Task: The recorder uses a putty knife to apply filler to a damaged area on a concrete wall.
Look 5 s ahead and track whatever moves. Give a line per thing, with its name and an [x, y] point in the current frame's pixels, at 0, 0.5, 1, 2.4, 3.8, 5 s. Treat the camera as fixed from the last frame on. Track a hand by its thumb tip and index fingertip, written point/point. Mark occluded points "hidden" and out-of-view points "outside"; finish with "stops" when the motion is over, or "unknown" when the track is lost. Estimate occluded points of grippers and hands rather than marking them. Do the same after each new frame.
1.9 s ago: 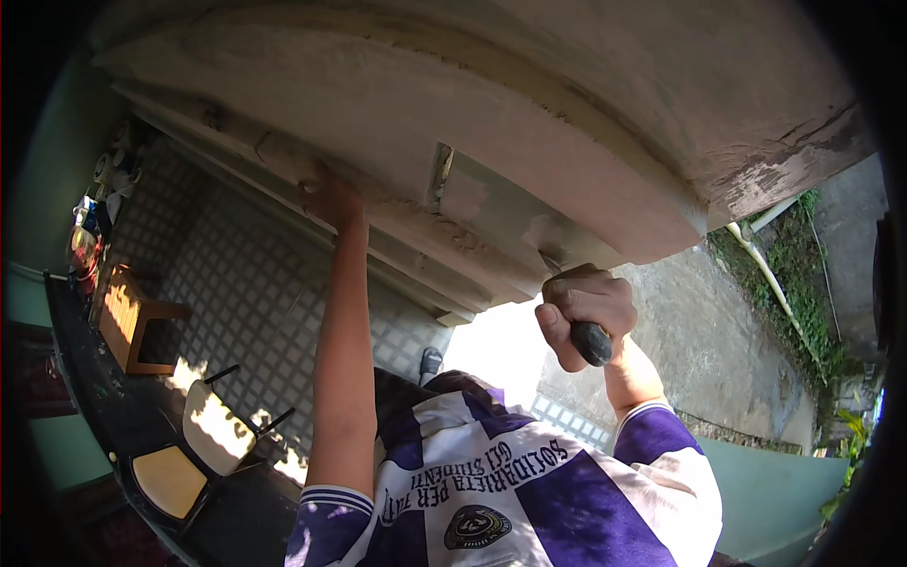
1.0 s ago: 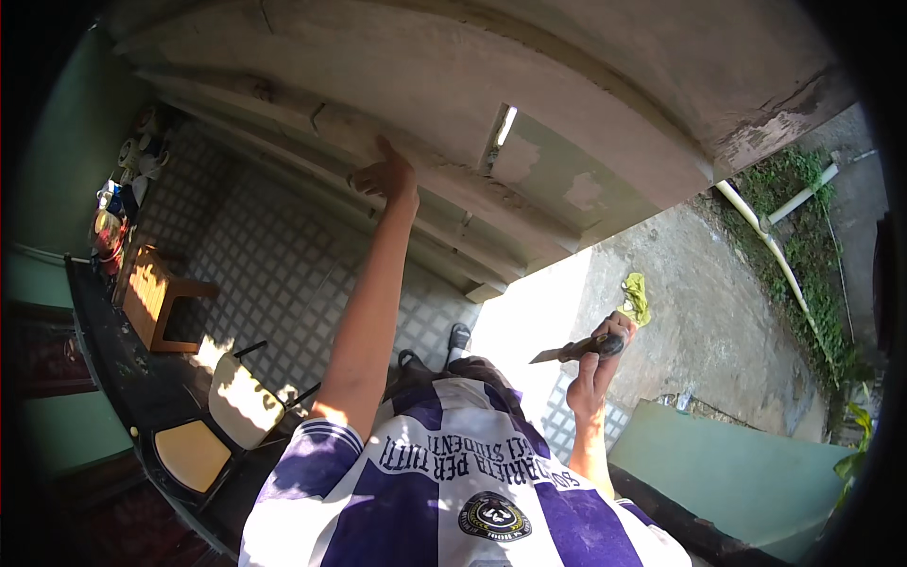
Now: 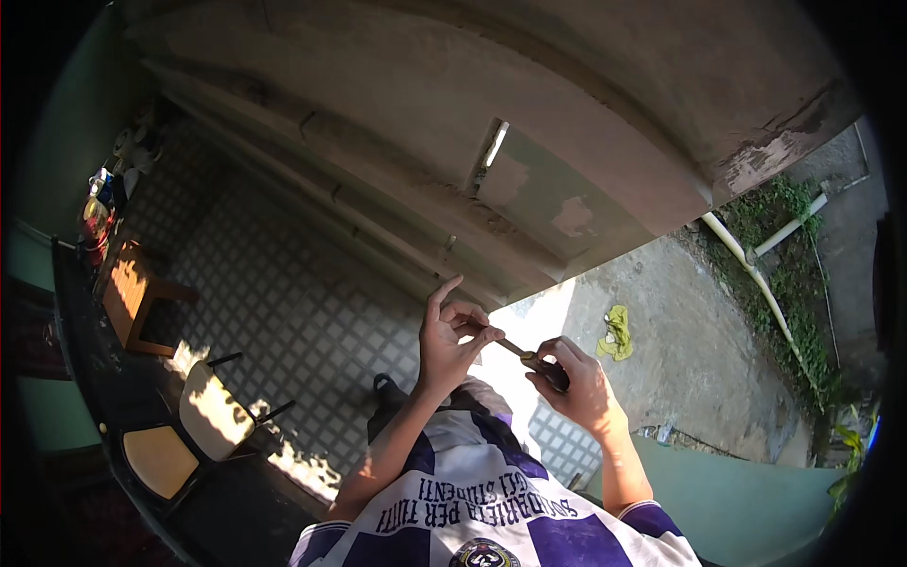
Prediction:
putty knife with black handle: [529, 359] [604, 255] [600, 255] [585, 258] [595, 262] [587, 260]
left hand: [496, 330]/[459, 279] [390, 179]/[372, 205] [384, 154]/[370, 179] [390, 157]/[361, 177] stops
right hand: [535, 377]/[541, 345] [618, 286]/[578, 242] [609, 272]/[571, 224] [602, 277]/[563, 226] [600, 281]/[569, 223] [596, 283]/[566, 224]

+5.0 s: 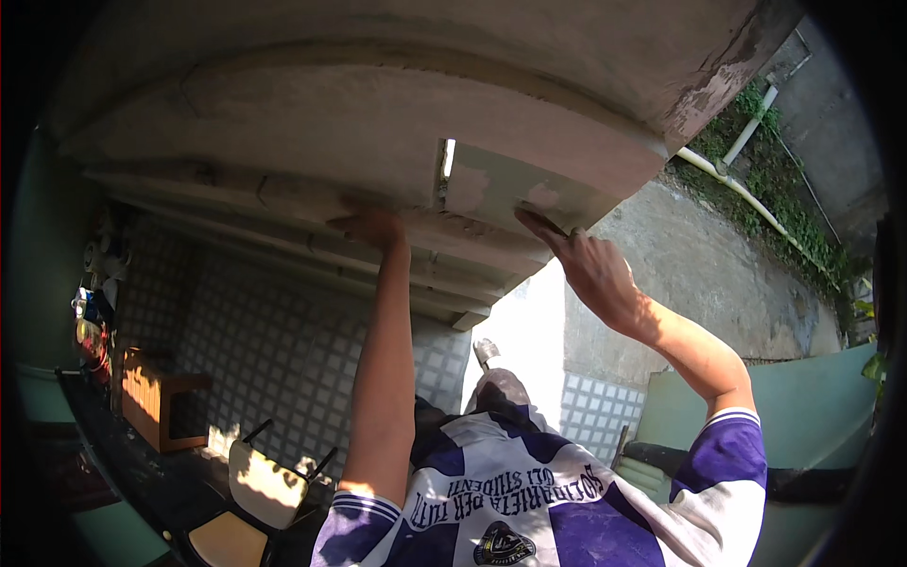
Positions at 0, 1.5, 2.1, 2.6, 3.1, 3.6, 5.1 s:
putty knife with black handle: [561, 234] [543, 230] [565, 240] [547, 232] [527, 231] [523, 229] [557, 248]
right hand: [577, 252]/[530, 208] [560, 248]/[518, 202] [574, 255]/[529, 208] [558, 252]/[519, 205] [540, 247]/[500, 202] [538, 246]/[497, 204] [570, 264]/[534, 213]

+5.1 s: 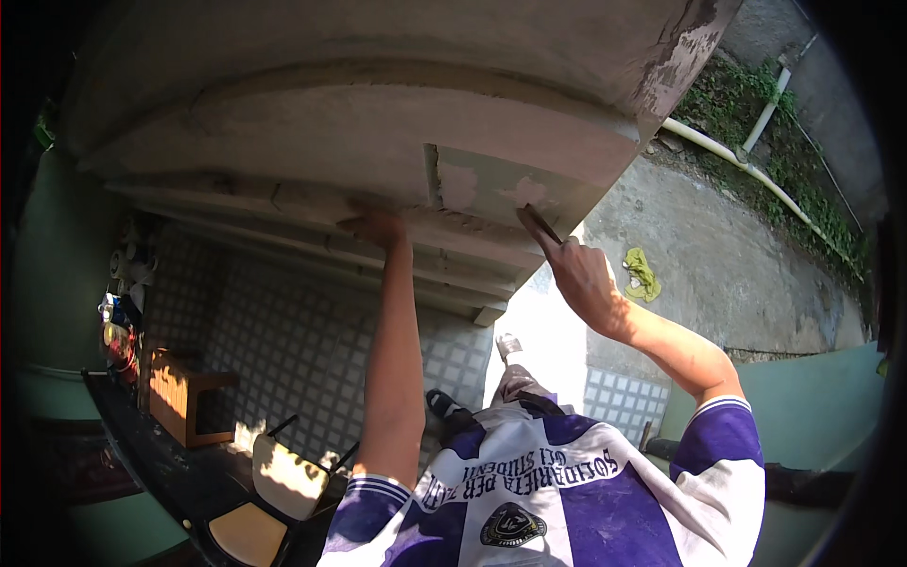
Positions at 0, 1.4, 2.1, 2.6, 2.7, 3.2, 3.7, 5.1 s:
putty knife with black handle: [558, 241] [551, 228] [547, 231] [553, 231] [539, 226] [555, 234] [552, 233] [528, 232]
right hand: [573, 256]/[534, 207] [558, 240]/[513, 203] [559, 249]/[518, 206] [565, 249]/[526, 202] [553, 242]/[510, 199] [562, 249]/[525, 207] [561, 249]/[520, 206] [542, 247]/[502, 211]

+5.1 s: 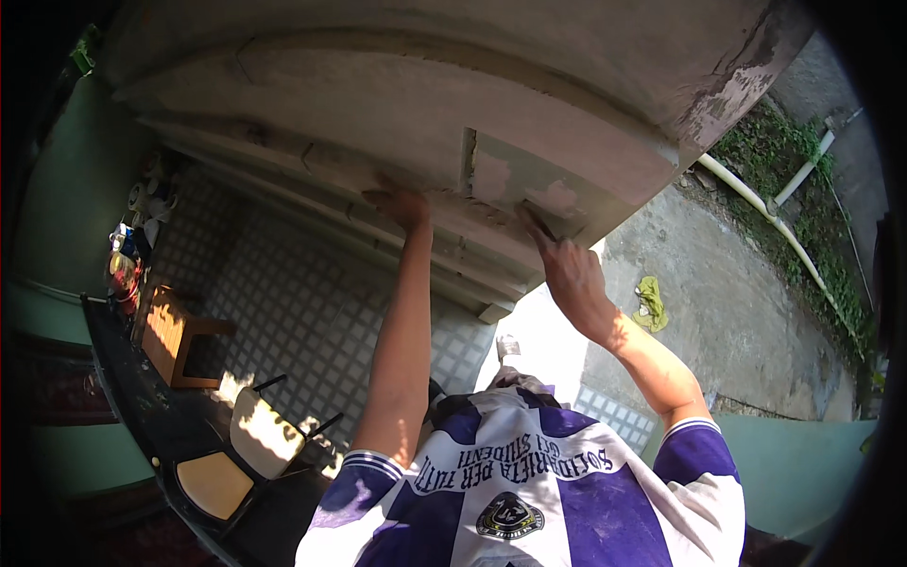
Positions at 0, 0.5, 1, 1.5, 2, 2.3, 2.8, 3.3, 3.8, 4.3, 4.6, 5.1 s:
putty knife with black handle: [551, 238] [561, 245] [571, 242] [547, 233] [551, 234] [553, 235] [530, 226] [544, 232] [568, 244] [552, 237] [563, 243] [544, 238]
right hand: [562, 255]/[530, 212] [565, 262]/[535, 211] [575, 260]/[543, 207] [554, 250]/[523, 196] [559, 253]/[528, 201] [563, 258]/[531, 203] [539, 243]/[507, 191] [552, 251]/[523, 197] [574, 262]/[545, 209] [557, 259]/[530, 204] [566, 260]/[539, 206] [551, 258]/[524, 204]

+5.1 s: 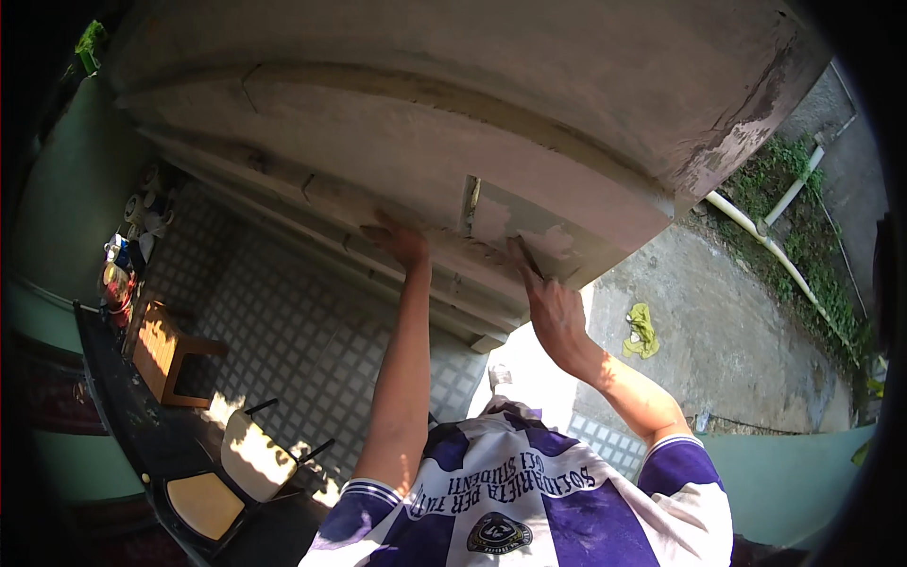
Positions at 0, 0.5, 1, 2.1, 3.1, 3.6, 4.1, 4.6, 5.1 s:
putty knife with black handle: [540, 276] [544, 272] [551, 277] [543, 270] [517, 258] [550, 275] [541, 274] [517, 260] [536, 269]
right hand: [546, 295]/[521, 243] [549, 292]/[526, 240] [558, 297]/[530, 243] [547, 287]/[519, 234] [528, 275]/[500, 224] [553, 289]/[527, 236] [547, 293]/[521, 240] [527, 277]/[498, 228] [544, 286]/[517, 235]

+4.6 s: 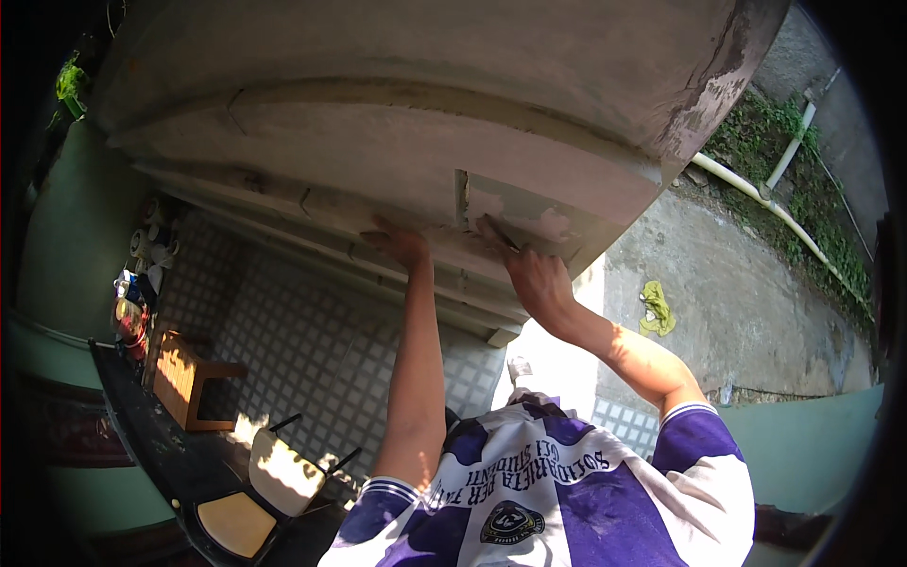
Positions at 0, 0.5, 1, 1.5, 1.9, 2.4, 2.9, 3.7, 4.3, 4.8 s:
putty knife with black handle: [517, 249] [538, 256] [550, 260] [532, 258] [525, 255] [546, 258] [525, 249] [519, 248] [538, 255] [521, 242]
right hand: [530, 265]/[494, 220] [548, 272]/[514, 225] [556, 277]/[522, 229] [543, 277]/[511, 228] [534, 270]/[499, 226] [552, 273]/[518, 225] [536, 266]/[500, 219] [531, 264]/[495, 217] [543, 268]/[506, 222] [531, 260]/[492, 212]

